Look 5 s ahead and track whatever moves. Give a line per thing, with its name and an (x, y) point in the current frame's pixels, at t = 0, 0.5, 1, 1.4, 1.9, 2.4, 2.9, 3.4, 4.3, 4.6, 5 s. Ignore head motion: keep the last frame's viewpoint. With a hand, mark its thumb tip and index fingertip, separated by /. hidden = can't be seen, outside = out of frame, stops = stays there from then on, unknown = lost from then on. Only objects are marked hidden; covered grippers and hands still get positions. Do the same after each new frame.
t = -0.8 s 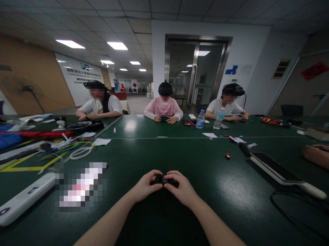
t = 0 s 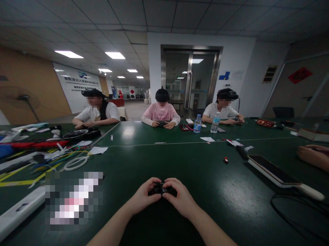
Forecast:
small square chip: (163, 189) (173, 177) (180, 173) (183, 171) (181, 173) (173, 179) (163, 190) (164, 191) (163, 188) stops
right hand: (165, 194)/(163, 188) (173, 180)/(172, 174) (182, 173)/(181, 168) (185, 171)/(184, 168) (183, 173)/(182, 169) (174, 180)/(173, 174) (165, 196)/(163, 188) (166, 197)/(162, 185) (167, 193)/(164, 183) stops

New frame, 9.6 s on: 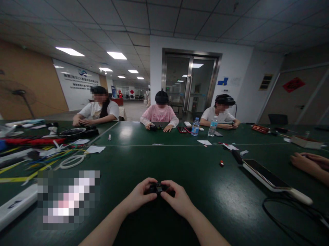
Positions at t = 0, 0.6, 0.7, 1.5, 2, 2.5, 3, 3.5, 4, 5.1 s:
right hand: (163, 194)/(160, 184) (163, 194)/(160, 183) (162, 194)/(160, 183) (161, 196)/(159, 184) (160, 197)/(157, 188) stops

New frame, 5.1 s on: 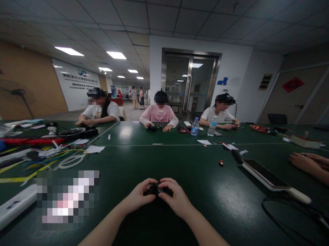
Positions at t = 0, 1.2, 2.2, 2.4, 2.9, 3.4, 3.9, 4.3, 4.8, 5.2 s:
small square chip: (160, 190) (171, 178) (177, 175) (177, 175) (176, 176) (170, 180) (161, 189) (160, 192) stops
right hand: (161, 195)/(158, 189) (172, 180)/(170, 175) (178, 178)/(175, 174) (178, 178)/(175, 174) (177, 178)/(175, 175) (171, 183)/(169, 176) (162, 194)/(160, 187) (160, 198)/(157, 190) (162, 198)/(157, 189) (162, 197)/(158, 192)

